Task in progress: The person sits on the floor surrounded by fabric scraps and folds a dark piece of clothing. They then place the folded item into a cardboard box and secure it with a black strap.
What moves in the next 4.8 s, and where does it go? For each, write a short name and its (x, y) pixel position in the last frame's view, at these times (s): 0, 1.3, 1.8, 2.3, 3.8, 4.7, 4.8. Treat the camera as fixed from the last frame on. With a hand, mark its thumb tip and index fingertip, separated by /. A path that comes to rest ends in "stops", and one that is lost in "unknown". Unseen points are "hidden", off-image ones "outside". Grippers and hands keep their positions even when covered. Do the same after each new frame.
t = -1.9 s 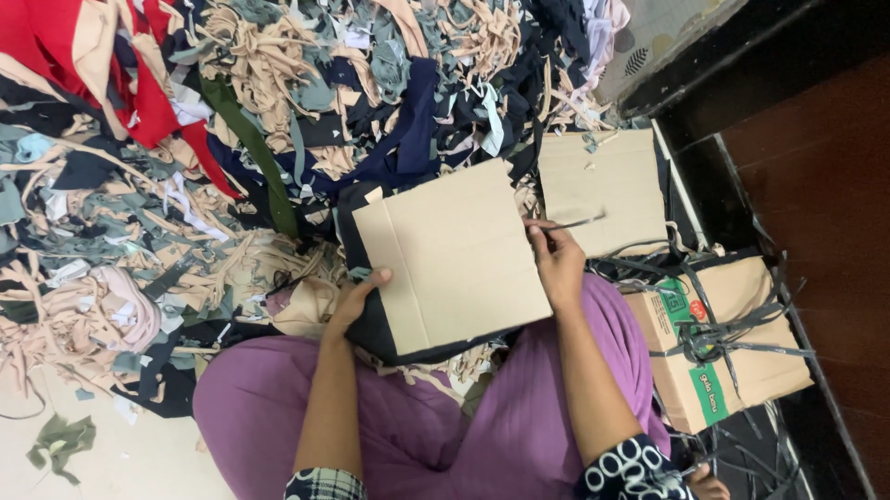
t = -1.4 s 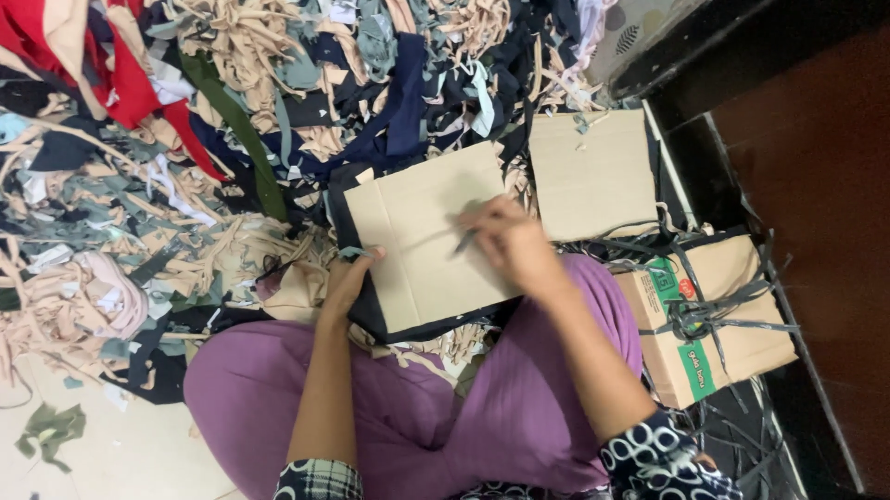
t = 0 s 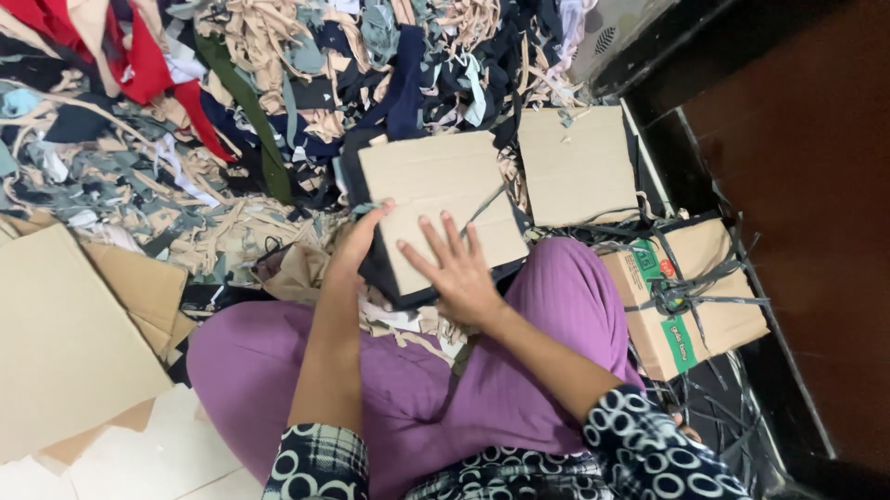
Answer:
cardboard-covered bundle of dark fabric: (435, 217) (447, 145) (446, 147) (456, 164) (446, 203) (445, 231) (432, 238)
black plastic strap: (483, 208) (379, 221) hidden hidden (504, 192) (483, 223) (477, 231)
left hand: (396, 201)/(368, 218) (362, 247)/(368, 243) (421, 226)/(422, 216) (429, 218)/(401, 198) (356, 221)/(367, 215) (403, 248)/(408, 238) (396, 245)/(412, 247)
right hand: (448, 294)/(400, 245) (464, 244)/(467, 155) (455, 246)/(460, 157) (464, 238)/(468, 158) (487, 274)/(435, 226) (427, 296)/(406, 273) (410, 303)/(396, 283)

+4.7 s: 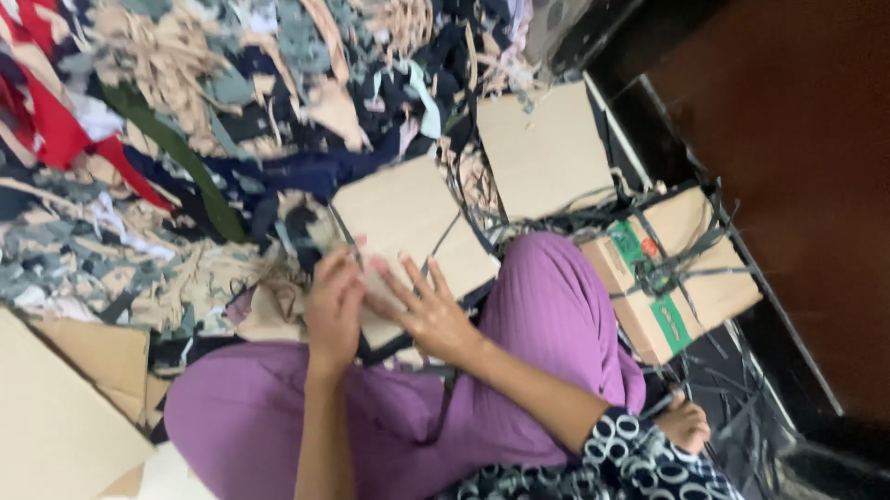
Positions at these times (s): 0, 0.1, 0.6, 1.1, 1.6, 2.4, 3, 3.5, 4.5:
cardboard-covered bundle of dark fabric: (410, 247) (397, 258) (394, 271) stops
black plastic strap: (442, 239) (438, 249) (416, 276) (371, 242) (360, 256) (389, 249) (410, 272) (468, 217) (434, 241)
left hand: (360, 281)/(365, 269) (354, 278)/(372, 277) (325, 272)/(339, 271) (413, 288)/(390, 265) (400, 263)/(405, 265) (397, 260)/(411, 276) (410, 264)/(407, 255) (411, 269)/(407, 254) (412, 262)/(412, 260)
right hand: (398, 321)/(370, 305) (381, 334)/(361, 317) (436, 262)/(418, 262) (384, 262)/(372, 260) (359, 270)/(354, 272) (380, 229)/(364, 236) (426, 222)/(402, 208) (517, 113)/(480, 108) outside

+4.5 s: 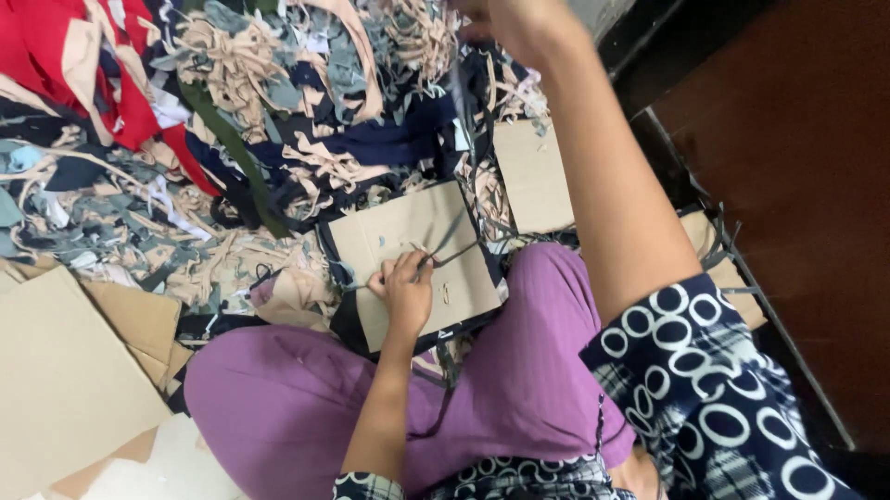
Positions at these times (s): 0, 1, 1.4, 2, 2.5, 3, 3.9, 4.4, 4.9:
black plastic strap: (452, 233) (446, 230) (460, 228) (394, 254) (428, 234) (440, 231) (418, 231) (435, 233) (451, 224)
left hand: (428, 257)/(428, 256) (410, 239)/(416, 240) (425, 243)/(426, 239) (422, 240)/(425, 234) (427, 230)/(429, 250) (430, 242)/(438, 238) (415, 260)/(398, 269) (406, 265)/(397, 257) (403, 267)/(397, 272)
right hand: outside/(447, 6) (461, 237)/(463, 231) (479, 237)/(488, 219) (398, 237)/(392, 225) (454, 232)/(447, 230) (430, 422)/(409, 433) (440, 209)/(443, 211) (489, 182)/(481, 191) (519, 185)/(535, 167)

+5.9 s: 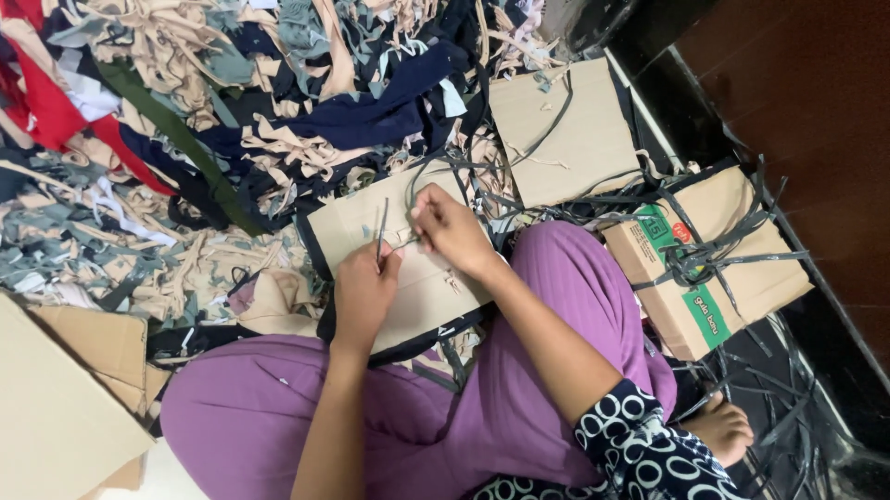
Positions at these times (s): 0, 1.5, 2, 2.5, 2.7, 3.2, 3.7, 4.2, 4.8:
black plastic strap: (403, 243) (413, 230) (417, 242) (423, 229) (420, 219) (415, 216) (407, 228) (413, 231) (410, 244)
left hand: (395, 253)/(387, 271) (398, 231)/(405, 232) (388, 258)/(378, 273) (416, 238)/(410, 251) (411, 239)/(411, 239) (414, 246)/(419, 241) (407, 244)/(397, 246) (425, 253)/(413, 244) (420, 283)/(416, 286)
right hand: (414, 211)/(413, 215) (428, 219)/(426, 221) (448, 203)/(450, 207) (452, 206)/(452, 213) (426, 224)/(429, 224) (409, 225)/(417, 217) (413, 239)/(408, 236) (427, 232)/(422, 244) (411, 205)/(398, 201)

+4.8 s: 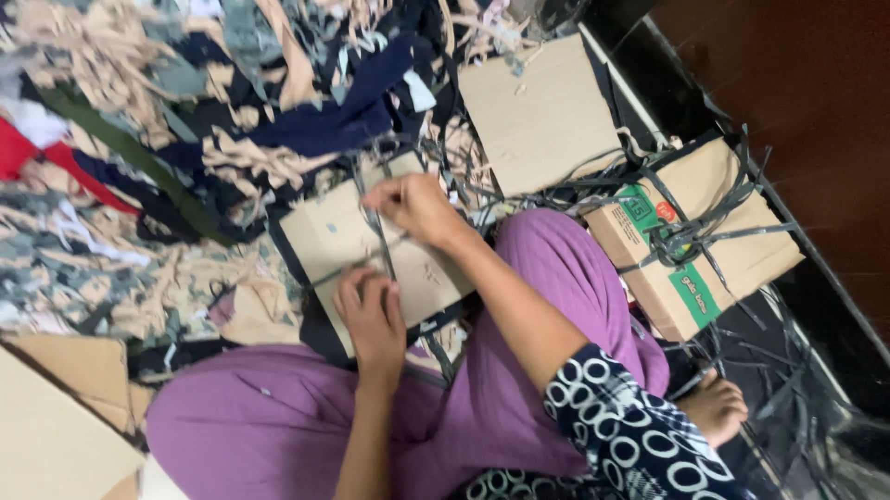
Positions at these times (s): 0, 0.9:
left hand: (393, 283)/(389, 286) (415, 349)/(414, 289)
right hand: (378, 203)/(364, 201) (455, 347)/(448, 343)

